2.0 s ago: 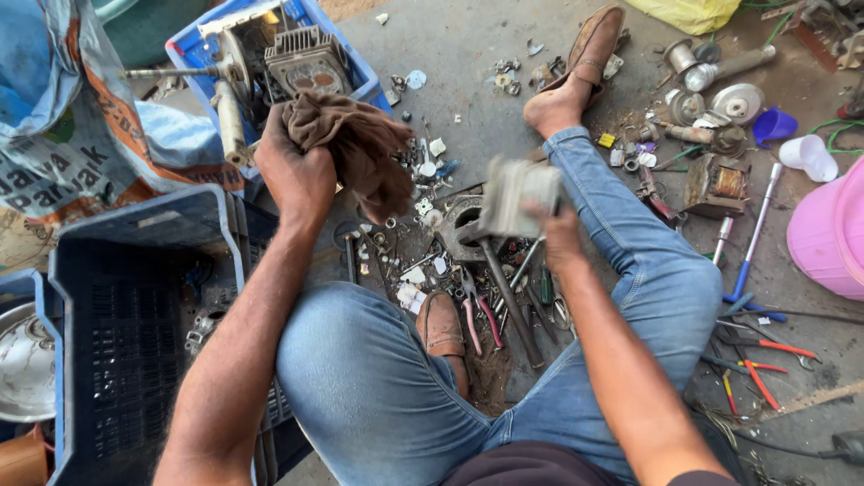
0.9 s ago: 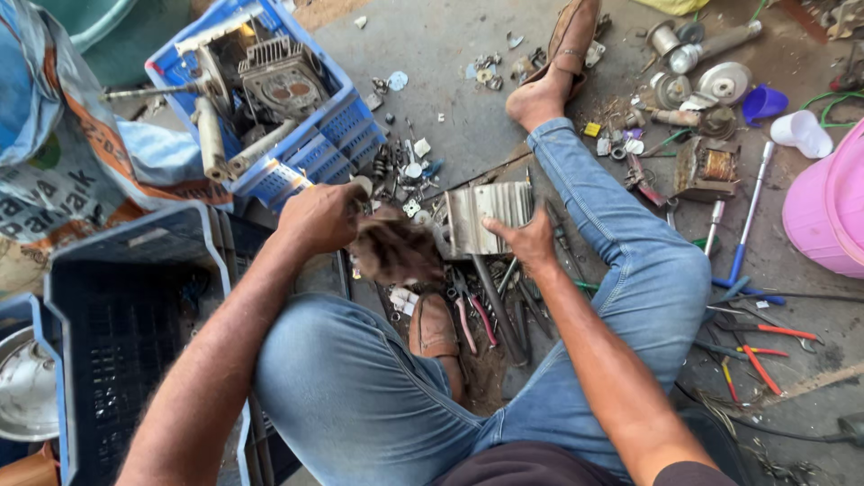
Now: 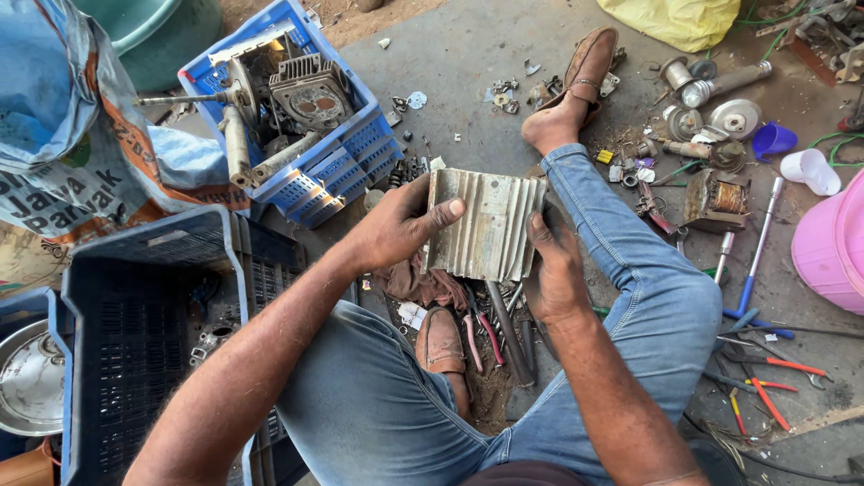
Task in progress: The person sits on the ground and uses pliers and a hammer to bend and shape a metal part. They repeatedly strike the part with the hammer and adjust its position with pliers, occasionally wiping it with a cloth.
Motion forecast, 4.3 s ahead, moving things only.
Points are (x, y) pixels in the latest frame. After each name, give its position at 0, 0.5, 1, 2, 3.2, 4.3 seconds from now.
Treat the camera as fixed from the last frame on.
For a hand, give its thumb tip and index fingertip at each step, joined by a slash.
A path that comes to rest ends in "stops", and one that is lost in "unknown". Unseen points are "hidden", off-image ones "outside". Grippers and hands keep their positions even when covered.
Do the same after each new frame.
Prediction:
curved finned metal part: (485, 225) (491, 224) (510, 218) (516, 220) (434, 182) (416, 181)
pliers with red and pink handles: (479, 328) (479, 328) (479, 328) (479, 328) (479, 328) (476, 351)
left hand: (462, 209)/(456, 190) (468, 250)/(449, 191) (472, 266)/(460, 172) (463, 256)/(464, 203) (436, 208)/(404, 160) (423, 203)/(389, 156)
right hand: (538, 215)/(522, 192) (544, 221)/(532, 187) (547, 230)/(555, 175) (549, 222)/(553, 175) (473, 329)/(476, 319) (468, 351)/(477, 353)

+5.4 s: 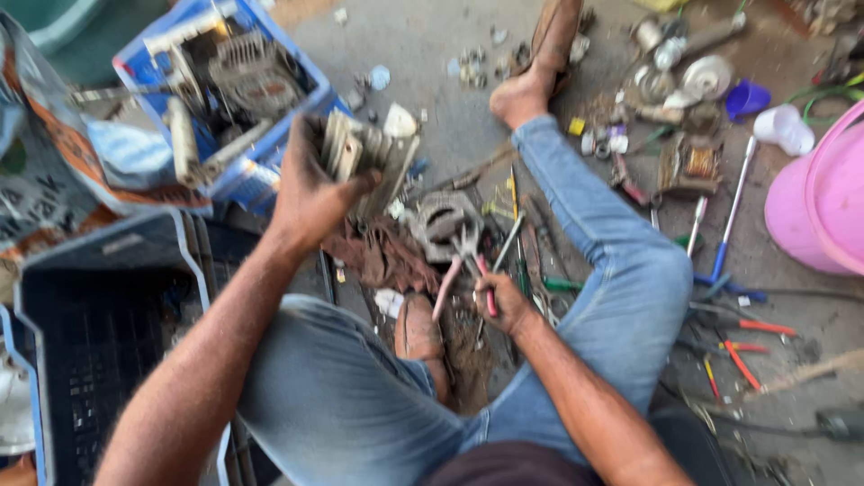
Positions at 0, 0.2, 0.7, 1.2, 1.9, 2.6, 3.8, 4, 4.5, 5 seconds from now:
curved finned metal part: (370, 158) (378, 165) (393, 165) (396, 158) (398, 166) (398, 183) (405, 167) (402, 177) (394, 199) (437, 181)
pliers with red and pink handles: (466, 267) (463, 263) (434, 260) (427, 260) (433, 255) (439, 262) (442, 256) (449, 255) (448, 246) (427, 283)
left hand: (374, 181)/(338, 138) (374, 193)/(343, 144) (396, 200)/(359, 149) (391, 200)/(361, 143) (401, 204)/(372, 153) (407, 221)/(373, 156) (409, 233)/(381, 155) (412, 233)/(381, 156) (425, 217)/(371, 171) (365, 195)/(360, 141)
right hand: (477, 286)/(465, 273) (474, 287)/(466, 272) (465, 303)/(433, 269) (463, 301)/(431, 278) (436, 279)/(447, 284) (442, 288)/(449, 289) (463, 271)/(455, 273) (459, 276)/(460, 277) (475, 260)/(474, 257) (476, 303)/(465, 302)

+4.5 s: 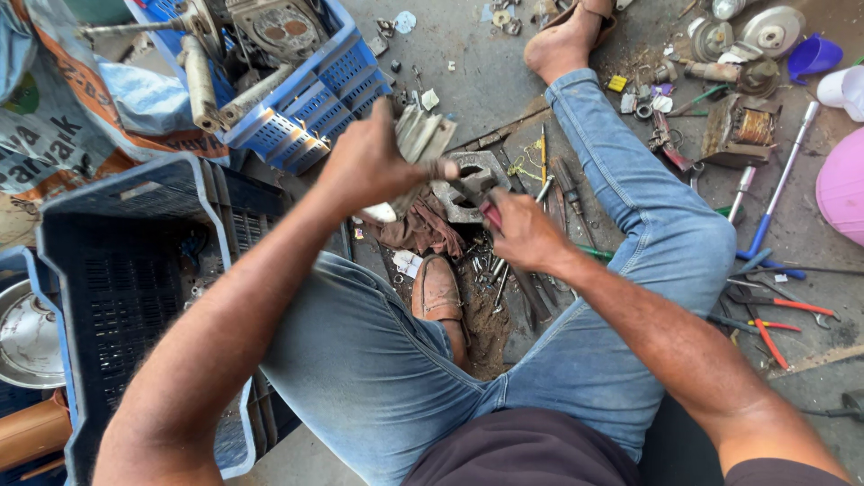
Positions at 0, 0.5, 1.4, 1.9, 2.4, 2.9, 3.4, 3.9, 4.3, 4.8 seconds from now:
curved finned metal part: (416, 151) (469, 132) (459, 139) (452, 155) (464, 188) (479, 186) (488, 181) (465, 168) (470, 164) (448, 157)
pliers with red and pink handles: (482, 205) (502, 248) (493, 241) (497, 263) (509, 287) (516, 286) (520, 284) (519, 275) (520, 277) (512, 198)
left hand: (450, 172)/(392, 118) (390, 144)/(383, 81) (454, 159)/(411, 138) (451, 135)/(421, 121) (429, 236)/(457, 176) (435, 222)/(442, 177) (450, 226)/(421, 167) (449, 233)/(426, 166) (433, 234)/(414, 157) (460, 191)/(410, 142)
right hand: (495, 222)/(495, 219) (500, 267)/(487, 266) (486, 265)/(490, 266) (490, 294)/(489, 289) (508, 324)/(498, 320) (510, 319)/(504, 315) (511, 316)/(507, 309) (511, 308)/(503, 303) (507, 301)/(499, 296) (526, 203)/(526, 183)

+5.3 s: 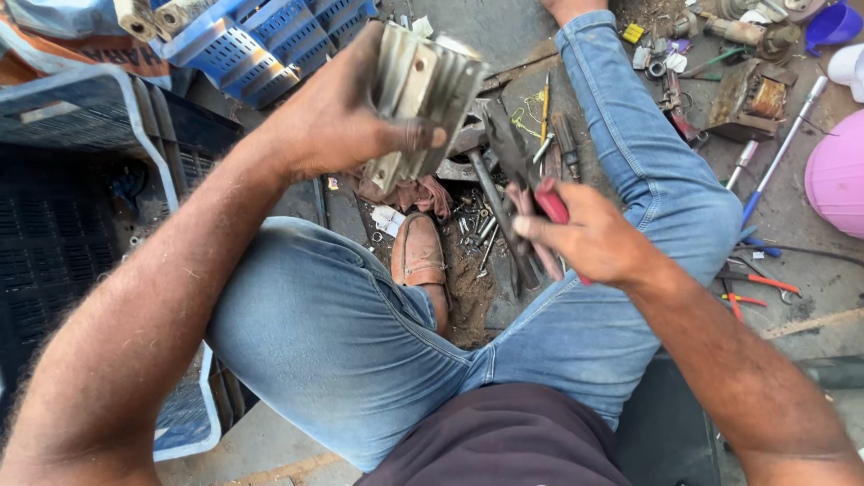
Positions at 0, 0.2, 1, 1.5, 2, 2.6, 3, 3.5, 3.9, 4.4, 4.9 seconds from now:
curved finned metal part: (424, 101) (439, 92) (462, 88) (479, 101) (430, 101) (423, 94) (434, 80) (458, 76) (460, 84) (472, 88) (431, 105)
pliers with red and pink handles: (529, 192) (528, 203) (534, 210) (530, 218) (524, 109) (539, 103) (545, 176) (538, 188) (544, 195) (541, 193) (523, 135)
left hand: (433, 142)/(403, 66) (438, 160)/(423, 44) (443, 175)/(440, 53) (456, 184)/(436, 76) (472, 78)/(427, 88) (453, 70)/(404, 56) (459, 119)/outside (455, 165)/(429, 26) (447, 172)/(428, 21) (455, 173)/(442, 37) (476, 80)/(414, 55)
right hand: (520, 223)/(514, 208) (524, 244)/(506, 242) (531, 246)/(508, 236) (512, 251)/(511, 244) (553, 101)/(567, 95) (560, 112)/(576, 96) (536, 213)/(527, 210) (534, 225)/(515, 219) (541, 230)/(526, 235) (526, 229)/(541, 231) (550, 153)/(553, 128)

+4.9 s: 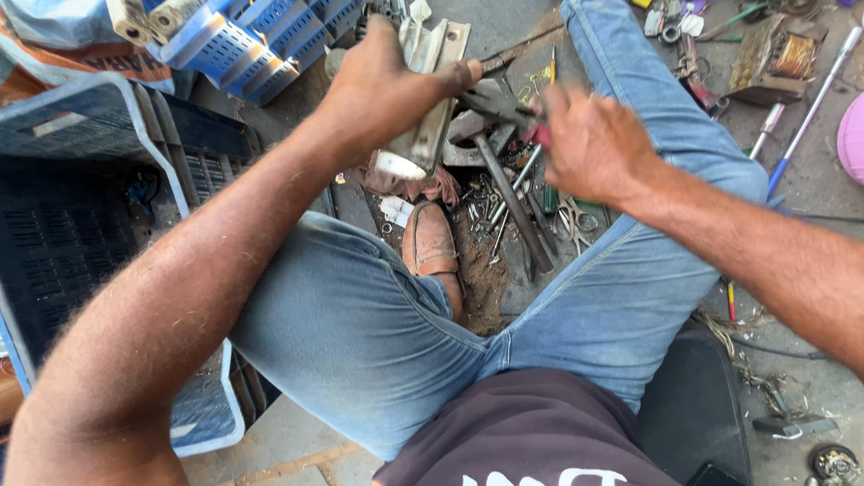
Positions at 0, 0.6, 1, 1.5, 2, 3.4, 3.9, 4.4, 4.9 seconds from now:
curved finned metal part: (425, 97) (504, 81) (482, 103) (416, 73) (440, 81) (471, 95) (489, 92) (501, 107) (516, 132)
pliers with red and pink handles: (524, 121) (528, 231) (527, 234) (533, 186) (522, 211) (517, 237) (523, 230) (536, 267) (525, 282)
left hand: (470, 69)/(405, 44) (454, 174)/(438, 38) (486, 147)/(440, 102) (420, 43)/(409, 38) (448, 64)/(440, 29) (475, 145)/(463, 75) (490, 118)/(470, 52) (450, 96)/(463, 44) (438, 156)/(517, 85)
right hand: (553, 140)/(556, 113) (520, 264)/(512, 260) (511, 269)/(520, 265) (521, 213)/(540, 197) (514, 252)/(516, 252) (517, 266)/(504, 265) (510, 265)/(509, 261) (527, 294)/(513, 288) (534, 316)/(505, 313)

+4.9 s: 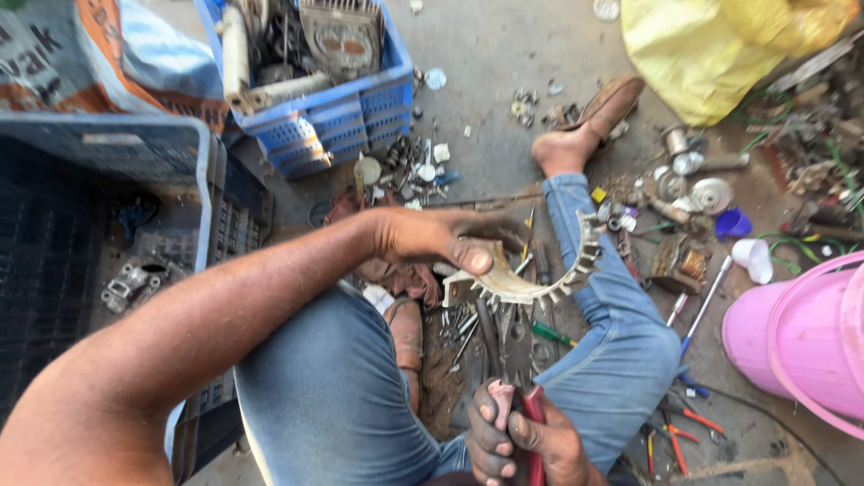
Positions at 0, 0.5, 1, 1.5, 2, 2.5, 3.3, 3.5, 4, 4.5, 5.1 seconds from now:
curved finned metal part: (529, 270) (536, 265) (553, 262) (538, 252) (528, 249) (520, 254) (494, 249) (487, 239) (491, 241) (498, 242) (488, 230)
pliers with red and pink handles: (516, 389) (521, 377) (527, 375) (534, 374) (539, 371) (541, 373) (525, 361) (524, 349) (515, 345) (508, 339) (495, 307)
left hand: (484, 272)/(526, 239) (494, 265)/(520, 231) (495, 246)/(497, 222) (491, 241)/(484, 213) (493, 235)/(479, 214) (493, 245)/(482, 211) (502, 234)/(484, 244) (490, 208)/(484, 232) (494, 221)/(487, 245) (491, 219)/(480, 244) (483, 219)/(485, 234)
right hand: (523, 418)/(493, 416) (517, 406)/(494, 402) (517, 403)/(496, 395) (522, 394)/(502, 388) (526, 390)/(509, 384) (525, 389)/(508, 383) (521, 393)/(495, 366) (510, 377)/(492, 349) (506, 377)/(479, 354) (492, 364)/(476, 351) (474, 321)/(475, 324)

